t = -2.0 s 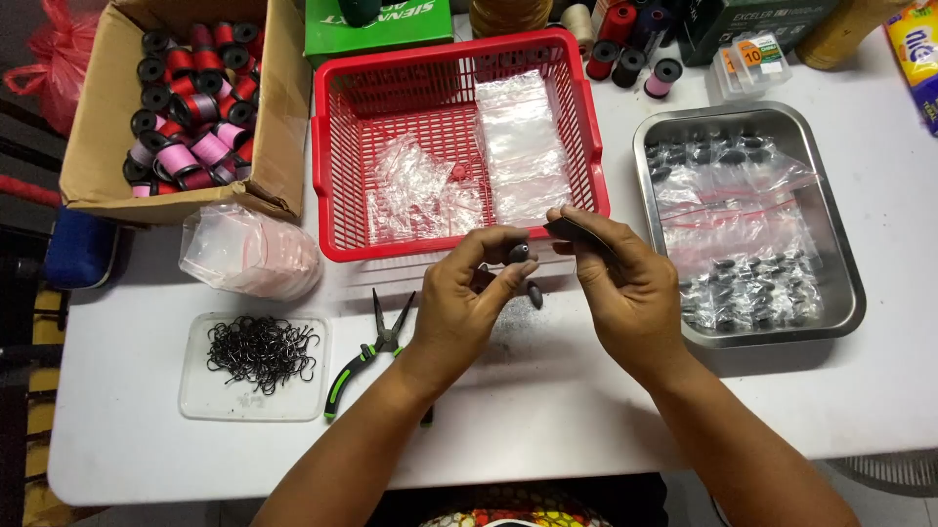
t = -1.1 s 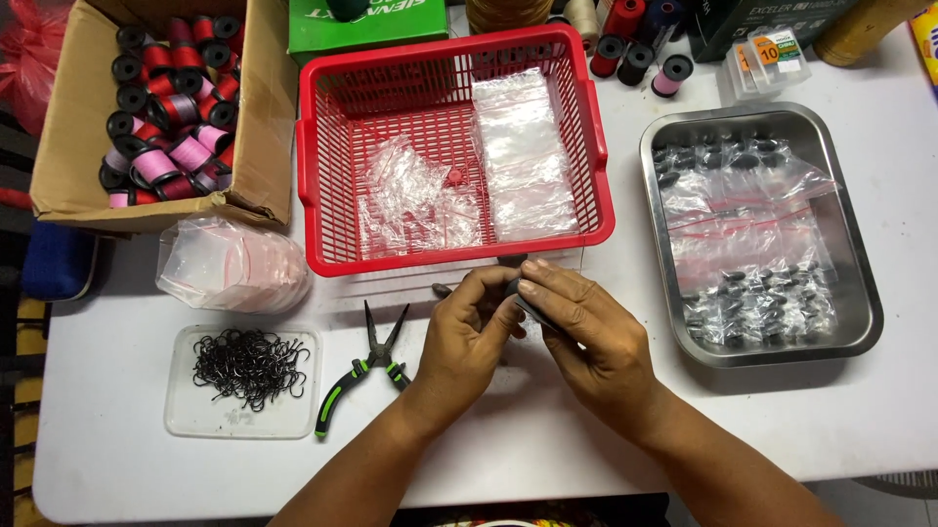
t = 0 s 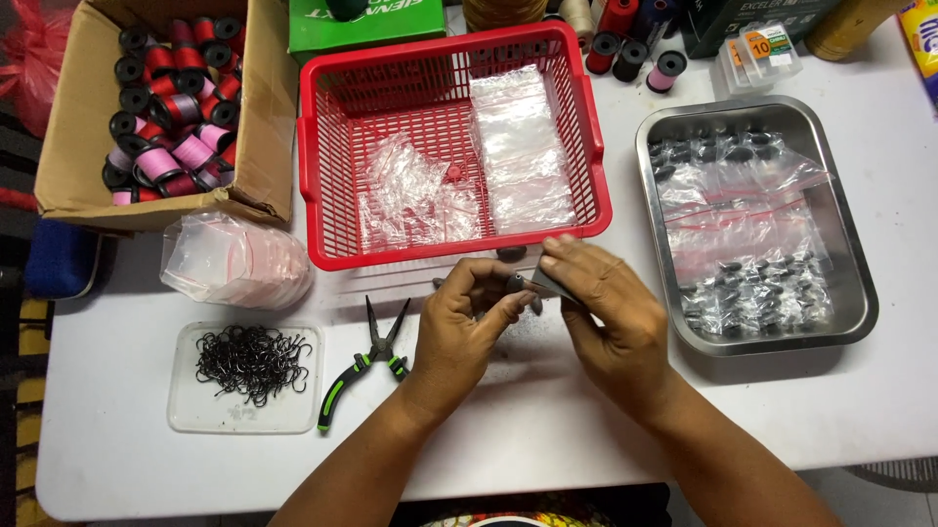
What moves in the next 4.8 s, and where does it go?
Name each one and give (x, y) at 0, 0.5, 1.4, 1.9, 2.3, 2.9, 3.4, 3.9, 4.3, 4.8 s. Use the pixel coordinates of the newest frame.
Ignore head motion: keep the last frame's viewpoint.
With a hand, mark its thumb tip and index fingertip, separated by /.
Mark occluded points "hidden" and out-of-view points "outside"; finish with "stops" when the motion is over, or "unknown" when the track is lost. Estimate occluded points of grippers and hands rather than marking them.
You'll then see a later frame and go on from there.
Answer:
dark gray sandpaper square: (555, 283) (511, 326) (525, 307) (526, 299) (519, 310) (514, 321) (517, 315) (518, 309) (509, 326) (520, 314)
right hand: (558, 278)/(540, 262) (524, 315)/(498, 308) (538, 302)/(512, 285) (543, 295)/(513, 277) (536, 304)/(508, 288) (533, 311)/(502, 301) (531, 309)/(502, 294) (540, 307)/(507, 287) (530, 315)/(495, 303) (538, 314)/(509, 299)

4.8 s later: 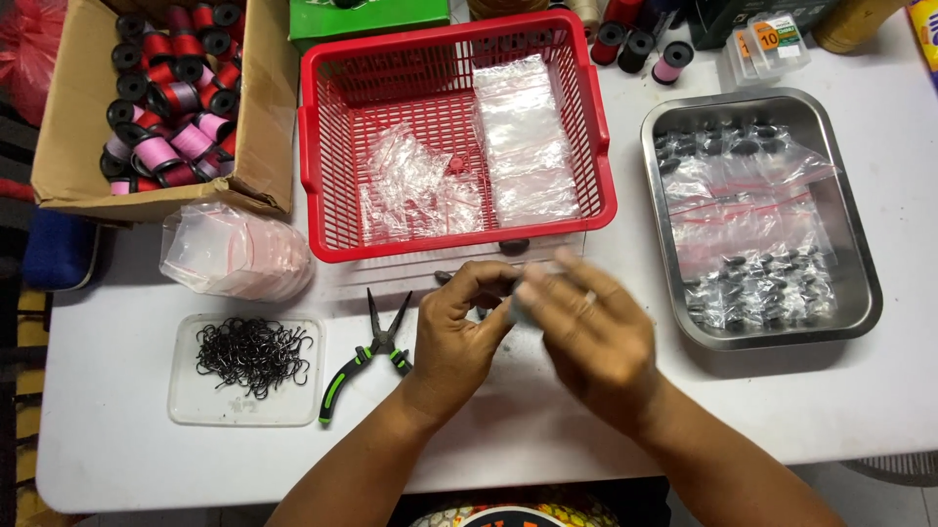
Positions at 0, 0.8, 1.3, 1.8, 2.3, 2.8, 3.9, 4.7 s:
dark gray sandpaper square: (525, 307) (537, 290) (539, 293) (559, 273) (580, 257) (574, 265) (598, 248) (599, 258)
right hand: (543, 307)/(514, 292) (555, 286)/(526, 267) (560, 295)/(531, 280) (579, 276)/(552, 253) (593, 271)/(582, 233) (591, 274)/(581, 239) (611, 241)/(587, 251) (586, 276)/(599, 232)

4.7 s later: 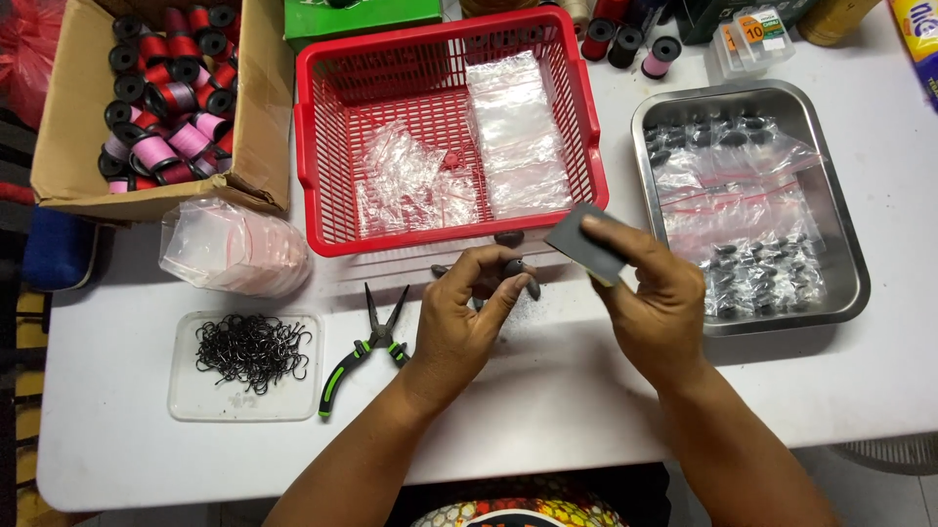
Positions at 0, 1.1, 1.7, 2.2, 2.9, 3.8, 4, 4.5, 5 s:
dark gray sandpaper square: (591, 243) (530, 276) (526, 290) (543, 266) (547, 260) (515, 302) (515, 303) (536, 269) (541, 264)
left hand: (528, 277)/(523, 259) (525, 277)/(524, 262) (523, 282)/(519, 267) (527, 281)/(520, 270) (526, 282)/(519, 271) (521, 281)/(509, 273) (524, 283)/(512, 275) (527, 285)/(522, 270) (524, 281)/(525, 263)
right hand: (578, 261)/(589, 217) (545, 278)/(519, 254) (539, 288)/(511, 266) (561, 267)/(533, 246) (563, 260)/(539, 239) (531, 295)/(502, 283) (532, 294)/(501, 284) (558, 268)/(525, 245) (563, 263)/(532, 242)

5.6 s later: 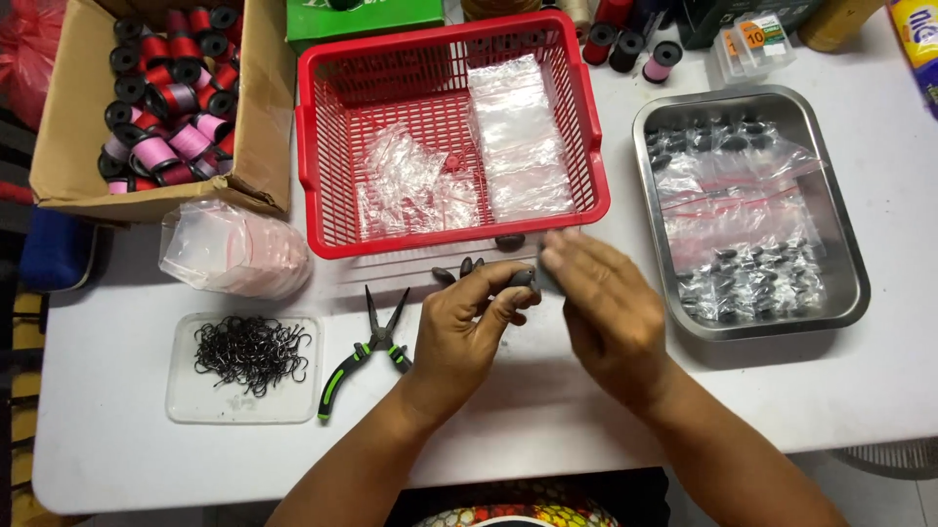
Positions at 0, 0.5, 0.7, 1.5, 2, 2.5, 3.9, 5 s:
dark gray sandpaper square: (551, 275) (546, 279) (557, 263) (561, 270) (563, 259) (541, 277) (559, 264) (524, 299)
left hand: (523, 285)/(533, 269) (523, 286)/(538, 272) (520, 288)/(539, 280) (522, 288)/(535, 271) (511, 269)/(525, 259) (514, 278)/(531, 269) (500, 267)/(520, 259) (503, 268)/(523, 269)
right hand: (567, 276)/(536, 253) (565, 283)/(535, 260) (576, 265)/(549, 243) (577, 277)/(549, 245) (577, 269)/(553, 234) (561, 278)/(531, 257) (578, 270)/(554, 238) (542, 295)/(511, 280)

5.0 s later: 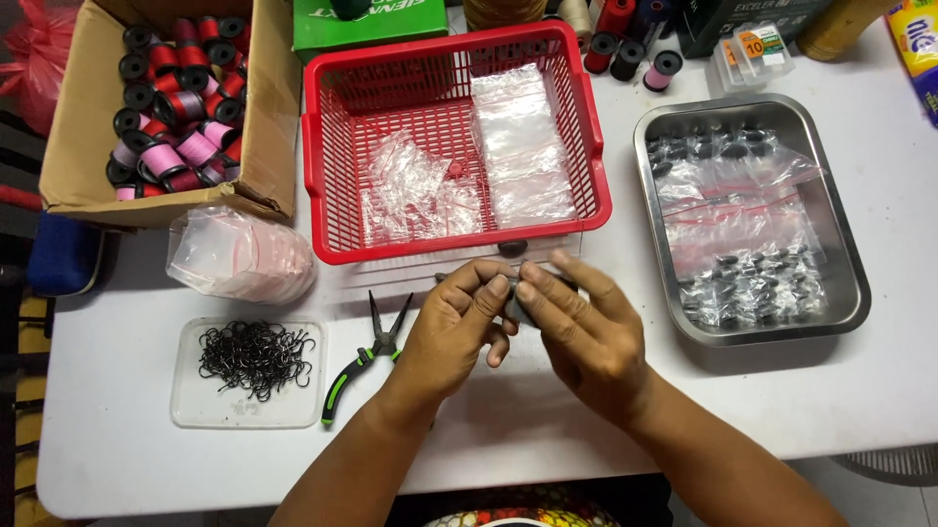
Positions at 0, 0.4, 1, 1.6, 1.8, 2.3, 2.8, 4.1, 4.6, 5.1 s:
dark gray sandpaper square: (525, 307) (521, 306) (546, 274) (532, 289) (529, 293) (530, 293) (514, 320) (515, 302) (534, 289) (552, 274)
right hand: (542, 303)/(511, 288) (538, 301)/(510, 288) (566, 274)/(537, 251) (552, 289)/(521, 269) (544, 291)/(516, 272) (545, 291)/(517, 273) (528, 317)/(500, 306) (534, 298)/(504, 283) (549, 287)/(525, 269) (564, 283)/(546, 250)

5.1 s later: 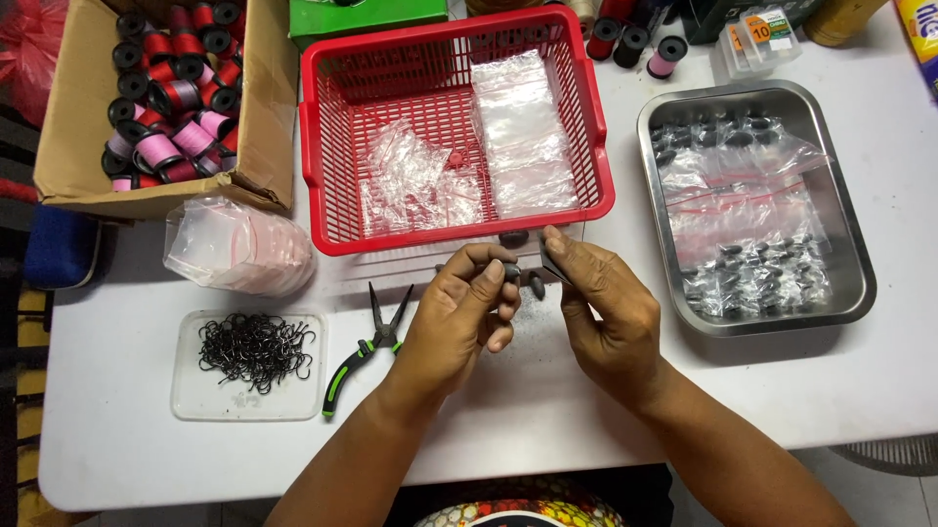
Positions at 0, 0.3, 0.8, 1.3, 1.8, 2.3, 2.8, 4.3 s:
dark gray sandpaper square: (555, 263) (549, 266) (539, 280) (538, 284) (519, 311) (535, 285) (521, 302) (534, 289)
left hand: (496, 266)/(515, 259) (505, 268)/(525, 259) (505, 270)/(524, 268) (507, 272)/(522, 270) (503, 265)/(524, 269) (500, 265)/(522, 282) (500, 266)/(519, 286) (505, 271)/(526, 273)
right hand: (567, 273)/(549, 239) (562, 275)/(541, 240) (558, 278)/(529, 259) (555, 282)/(528, 261) (540, 309)/(509, 292) (555, 283)/(523, 262) (537, 303)/(508, 291) (550, 292)/(521, 273)

